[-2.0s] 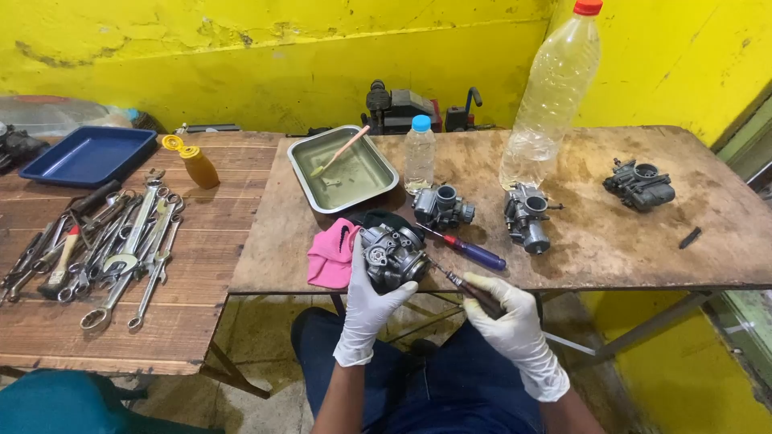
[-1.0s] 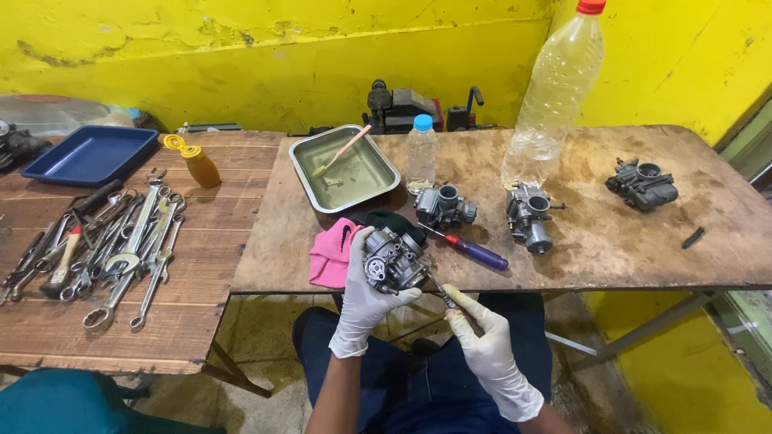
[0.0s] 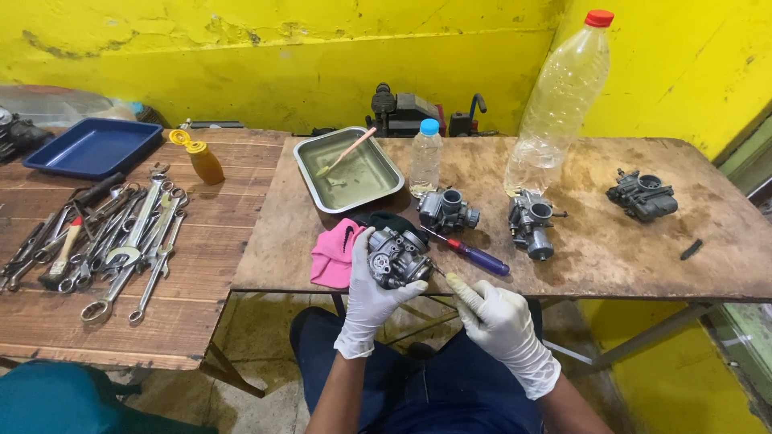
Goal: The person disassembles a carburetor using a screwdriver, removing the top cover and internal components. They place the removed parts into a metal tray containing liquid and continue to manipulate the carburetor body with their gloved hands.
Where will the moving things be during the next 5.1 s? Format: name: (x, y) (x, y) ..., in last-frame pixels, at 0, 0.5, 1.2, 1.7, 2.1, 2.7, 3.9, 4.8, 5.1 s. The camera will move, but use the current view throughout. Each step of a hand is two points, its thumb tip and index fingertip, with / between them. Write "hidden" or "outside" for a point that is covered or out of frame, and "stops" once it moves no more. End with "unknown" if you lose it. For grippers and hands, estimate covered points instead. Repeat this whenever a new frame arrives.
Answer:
grey metal carburetor body: (396, 258) (394, 257) (385, 254) (384, 257) (383, 253) (387, 247) (375, 243) stops
brown-handled screwdriver: (461, 289) (458, 287) (450, 276) (447, 279) (446, 282) (451, 277) (447, 289) (447, 277) (442, 255)
round metal carburetor top cover: (419, 271) (417, 268) (409, 264) (408, 268) (407, 265) (406, 255) (395, 252) stops
left hand: (424, 284)/(373, 228) (416, 282)/(364, 223) (399, 290)/(375, 222) (399, 296)/(364, 225) (393, 282)/(363, 222) (420, 271)/(420, 243) (404, 253)/(407, 236) (408, 256)/(410, 239) (410, 257)/(414, 238)
right hand: (461, 297)/(452, 275) (456, 292)/(445, 265) (446, 279)/(431, 260) (445, 283)/(432, 263) (444, 286)/(430, 255) (447, 276)/(438, 254) (445, 271)/(419, 289) (447, 287)/(437, 257) (445, 255)/(422, 239)

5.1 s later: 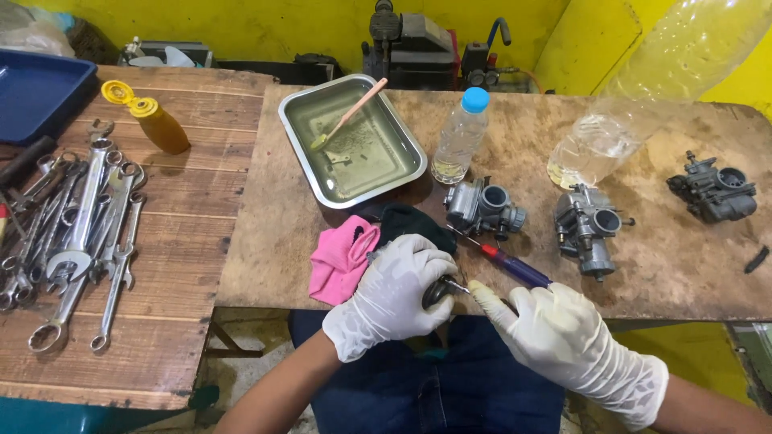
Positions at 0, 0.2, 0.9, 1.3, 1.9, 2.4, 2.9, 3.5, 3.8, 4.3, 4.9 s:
brown-handled screwdriver: (497, 304) (496, 315) (499, 306) (503, 310) (503, 294) (513, 302) (505, 297) (508, 294) (512, 297) (520, 299) (467, 274)
right hand: (500, 301)/(470, 279) (508, 328)/(492, 286) (499, 308)/(501, 295) (505, 313)/(540, 289) (530, 309)/(553, 284) (543, 312)/(558, 283) (540, 298)/(558, 264) (524, 303)/(550, 286) (535, 303)/(543, 280) (551, 308)/(566, 294) (451, 270)/(453, 276)

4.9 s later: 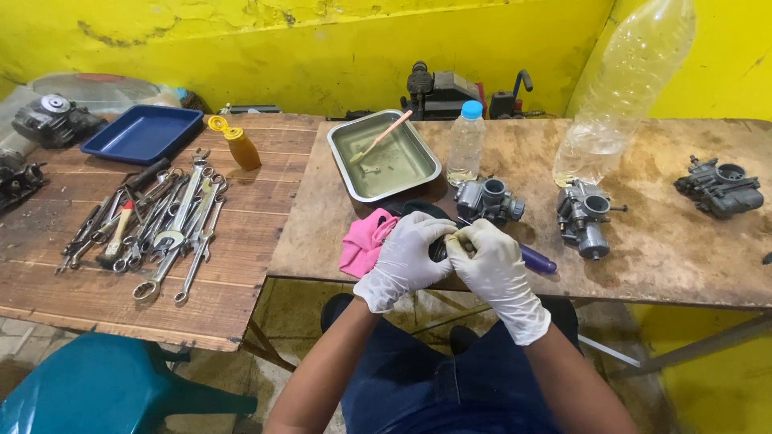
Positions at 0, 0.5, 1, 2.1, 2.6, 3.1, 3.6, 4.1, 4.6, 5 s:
brown-handled screwdriver: (466, 244) (461, 245) (461, 244) (474, 232) (504, 245) (509, 269) (490, 267) (490, 266) (493, 262) (496, 261)
right hand: (452, 240)/(454, 245) (447, 245)/(453, 245) (448, 244)/(452, 244) (474, 239)/(460, 226) (505, 246)/(502, 230) (511, 278)/(508, 260) (493, 272)/(490, 256) (495, 271)/(489, 258) (490, 270)/(484, 253) (498, 273)/(492, 251)

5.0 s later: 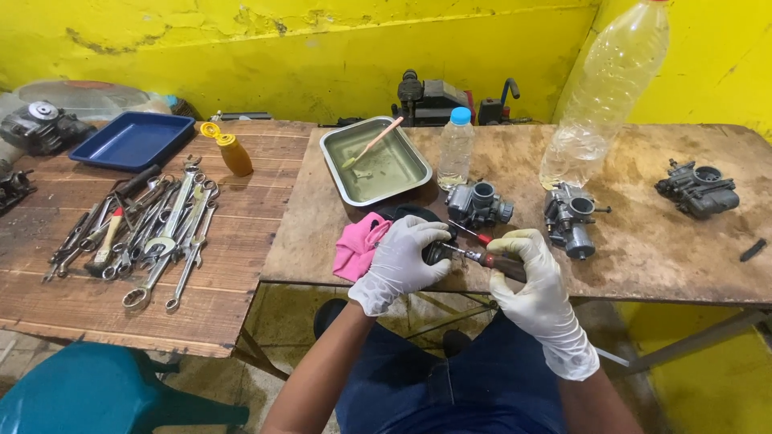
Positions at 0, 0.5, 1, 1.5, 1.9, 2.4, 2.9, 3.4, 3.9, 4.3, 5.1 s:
brown-handled screwdriver: (489, 260) (486, 262) (485, 264) (485, 264) (483, 265) (483, 258) (461, 246) (452, 243) (460, 242) (458, 241) (473, 241)
left hand: (444, 266)/(447, 243) (445, 266)/(448, 242) (446, 266)/(448, 243) (445, 266)/(447, 243) (445, 267)/(447, 243) (446, 268)/(449, 244) (447, 258)/(450, 241) (446, 263)/(451, 236) (446, 268)/(447, 235) (451, 282)/(449, 217) (452, 281)/(453, 228)
right hand: (490, 272)/(484, 250) (483, 270)/(482, 234) (473, 269)/(469, 243) (475, 267)/(467, 240) (472, 268)/(471, 257) (480, 257)/(477, 250) (442, 253)/(447, 240) (437, 245)/(439, 237) (443, 247)/(442, 237) (445, 240)/(444, 235) (457, 244)/(456, 224)

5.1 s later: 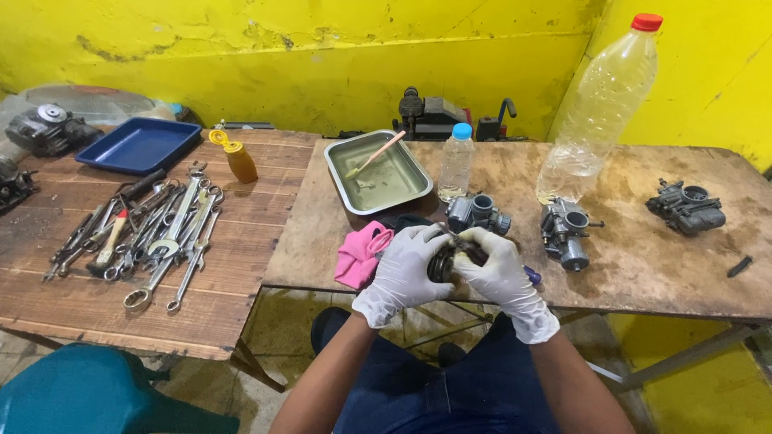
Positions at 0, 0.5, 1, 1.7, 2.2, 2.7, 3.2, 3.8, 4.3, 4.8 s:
brown-handled screwdriver: (472, 251) (489, 274) (468, 268) (477, 260) (474, 256) stops
left hand: (451, 290)/(452, 238) (445, 286)/(449, 250) stops
right hand: (457, 254)/(456, 235) (482, 281)/(482, 259) (441, 289)/(447, 253) (480, 270)/(476, 250) (477, 272)/(468, 266) (472, 266)/(467, 259) (450, 235)/(445, 229) (412, 205)/(410, 205) stops

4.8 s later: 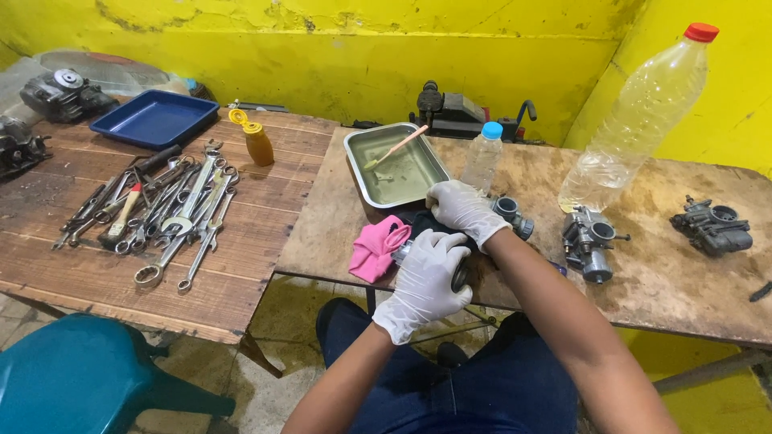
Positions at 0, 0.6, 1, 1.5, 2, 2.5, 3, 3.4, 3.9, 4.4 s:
round metal carburetor top cover: (461, 274) (459, 273) (458, 272) (460, 274) (464, 275) (487, 277) (480, 273) stops
black diaphragm slide: hidden hidden hidden hidden hidden (455, 271) (452, 272) (454, 270) (459, 271) (498, 249)
left hand: (465, 290)/(468, 253) (465, 290)/(467, 253) (463, 288)/(467, 252) (462, 288)/(468, 254) (465, 286)/(467, 252) (471, 294)/(464, 248) (461, 291)/(463, 247) (460, 293)/(463, 235) stops
right hand: (431, 207)/(429, 205) (449, 205)/(440, 206) (472, 289)/(472, 259) (464, 289)/(464, 263) (458, 283)/(461, 260) (476, 294)/(481, 255) (478, 286)/(476, 257) (459, 258)/(461, 254) (476, 264)/(471, 258) (509, 234)/(507, 227)

